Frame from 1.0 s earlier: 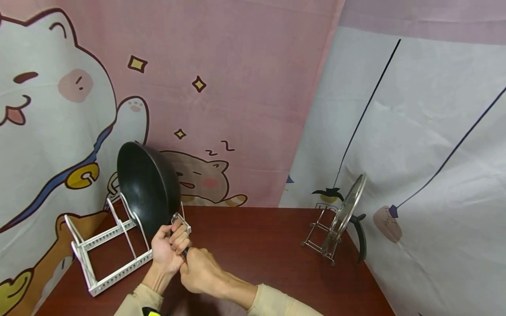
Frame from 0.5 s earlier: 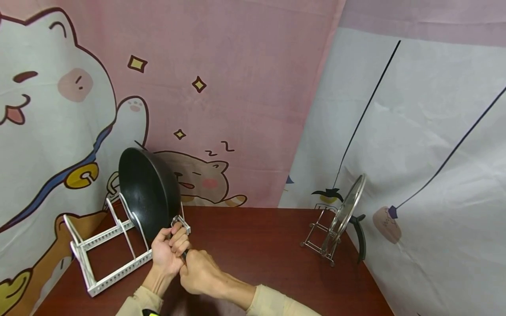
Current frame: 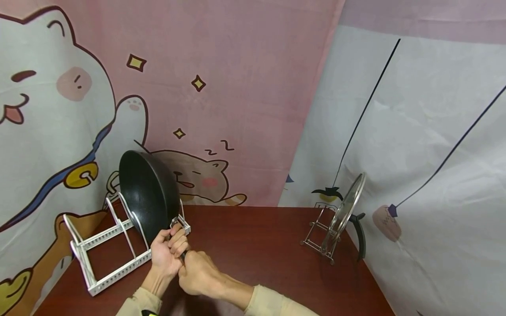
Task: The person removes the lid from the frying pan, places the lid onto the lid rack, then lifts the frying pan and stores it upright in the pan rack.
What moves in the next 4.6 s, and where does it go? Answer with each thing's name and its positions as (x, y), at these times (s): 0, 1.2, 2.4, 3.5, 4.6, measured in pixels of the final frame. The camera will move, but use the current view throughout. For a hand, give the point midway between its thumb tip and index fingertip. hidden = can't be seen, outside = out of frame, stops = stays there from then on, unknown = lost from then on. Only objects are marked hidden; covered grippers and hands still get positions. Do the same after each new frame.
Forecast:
right hand: (189, 273) (189, 276) (185, 280) (179, 295) (180, 296)

